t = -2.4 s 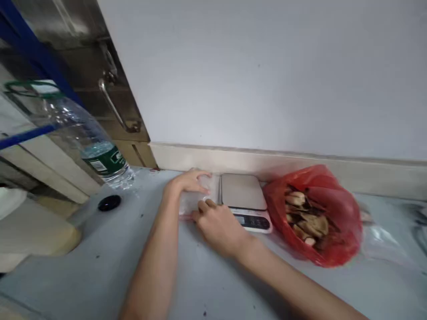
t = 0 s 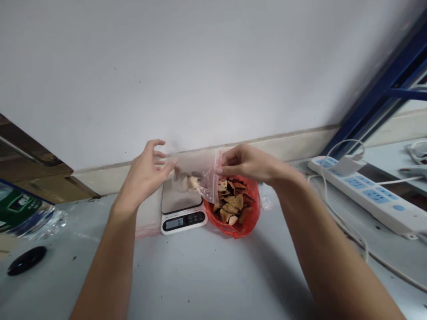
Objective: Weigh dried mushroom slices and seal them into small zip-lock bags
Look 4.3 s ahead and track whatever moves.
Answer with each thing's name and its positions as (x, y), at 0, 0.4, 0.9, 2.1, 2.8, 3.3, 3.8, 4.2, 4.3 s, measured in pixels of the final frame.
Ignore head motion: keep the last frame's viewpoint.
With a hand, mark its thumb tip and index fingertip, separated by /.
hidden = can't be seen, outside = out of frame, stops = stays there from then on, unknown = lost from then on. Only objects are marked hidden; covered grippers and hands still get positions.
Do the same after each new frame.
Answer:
small clear zip-lock bag: (193, 176) (190, 187) (189, 189) (207, 165) (222, 172) (232, 151) (217, 144) (211, 159) (204, 169)
left hand: (183, 159)/(171, 152) (203, 188)/(202, 198) (196, 188)/(196, 197) (191, 151)/(179, 136) (222, 152)/(216, 142) (220, 172)/(211, 145) (215, 160)/(200, 153) (191, 147)/(184, 141) (188, 149)/(183, 147)
right hand: (214, 176)/(225, 179) (194, 179)/(209, 181) (194, 186)/(206, 188) (229, 179)/(214, 160) (240, 171)/(241, 174) (240, 159)/(251, 161) (228, 154)/(232, 149) (228, 162)/(237, 161) (224, 165)/(234, 165)

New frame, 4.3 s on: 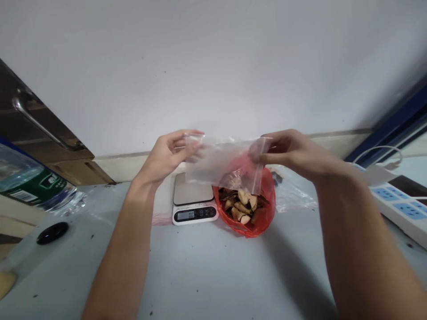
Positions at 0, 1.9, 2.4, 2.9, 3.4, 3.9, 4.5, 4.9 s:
small clear zip-lock bag: (225, 162) (151, 203) (151, 203) (151, 203) hidden hidden hidden hidden
small clear zip-lock bag: (293, 191) (293, 191) (293, 191) (305, 182) (255, 189) (187, 177) (177, 188) (190, 186)
left hand: (211, 140)/(203, 139) (169, 188)/(172, 168) (260, 219)/(260, 212) (245, 190)/(249, 185) (224, 142)/(233, 156) (184, 159)/(178, 163) (194, 178)/(188, 181) (199, 186)/(199, 195)
right hand: (246, 160)/(255, 160) (195, 184)/(194, 184) (275, 179)/(287, 178) (286, 169)/(301, 175) (257, 180)/(261, 170) (214, 180)/(228, 182) (186, 188)/(212, 189) (186, 185)/(206, 187)

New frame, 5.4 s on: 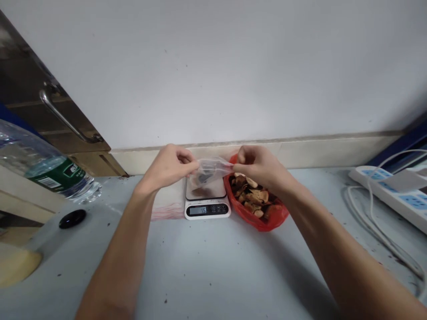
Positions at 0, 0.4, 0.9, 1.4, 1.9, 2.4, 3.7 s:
small clear zip-lock bag: (209, 174) (224, 171) (235, 159) (258, 153) (281, 140) (266, 131) (160, 196)
left hand: (198, 170)/(200, 177) (217, 153)/(222, 160) (224, 145)/(211, 133) (268, 144)/(254, 122) (256, 160)/(252, 136) (248, 142)/(236, 115) (160, 187)/(159, 179)
right hand: (227, 169)/(240, 170) (226, 183)/(221, 168) (277, 182)/(267, 184) (270, 166)/(266, 165) (284, 161)/(282, 166) (281, 148)/(288, 149) (159, 214)/(158, 212)

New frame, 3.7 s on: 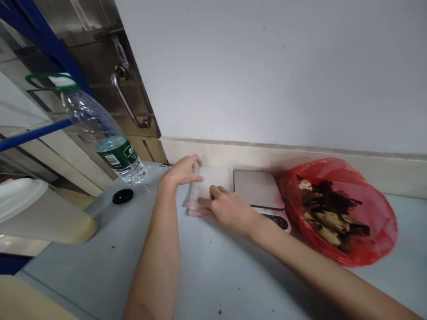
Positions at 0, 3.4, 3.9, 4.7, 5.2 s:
left hand: (207, 181)/(204, 171) (225, 172)/(225, 173) (225, 173)/(225, 173) (242, 180)/(239, 181) (258, 208)/(247, 174)

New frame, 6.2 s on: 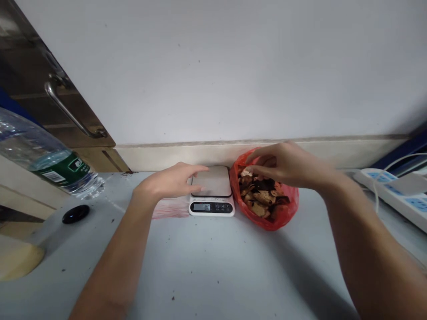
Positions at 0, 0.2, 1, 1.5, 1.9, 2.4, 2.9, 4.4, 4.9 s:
small bunch of dried mushroom slices: hidden hidden hidden hidden (265, 171) (208, 178) stops
left hand: (205, 188)/(207, 171) (210, 192)/(214, 175) (211, 196)/(215, 181) (208, 195)/(213, 179) (200, 191)/(205, 174) (188, 187)/(190, 172) (190, 188)/(193, 173) (196, 184)/(209, 184) (185, 187)/(183, 189)
right hand: (251, 167)/(242, 169) (257, 176)/(254, 180) (258, 189)/(248, 185) (266, 178)/(251, 181) (263, 174)/(260, 178) (219, 177)/(207, 184) (220, 177)/(204, 166) (213, 179)/(217, 181) (254, 187)/(257, 191)

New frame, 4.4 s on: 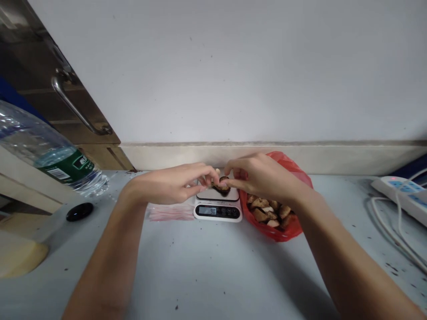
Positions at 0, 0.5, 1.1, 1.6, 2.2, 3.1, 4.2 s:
brown dried mushroom slice: hidden hidden (264, 180) (223, 180) (214, 191) (213, 193) hidden
left hand: (203, 187)/(217, 187) (191, 190)/(190, 191) (197, 189)/(190, 196) (194, 189)/(192, 191) (180, 198)/(181, 191) (179, 173)/(181, 169) (174, 187)/(182, 179)
right hand: (221, 182)/(225, 184) (264, 191)/(267, 196) (267, 183)/(281, 189) (241, 179)/(227, 184) (245, 174)/(235, 185) (209, 181)/(193, 176) (275, 179)/(268, 182)

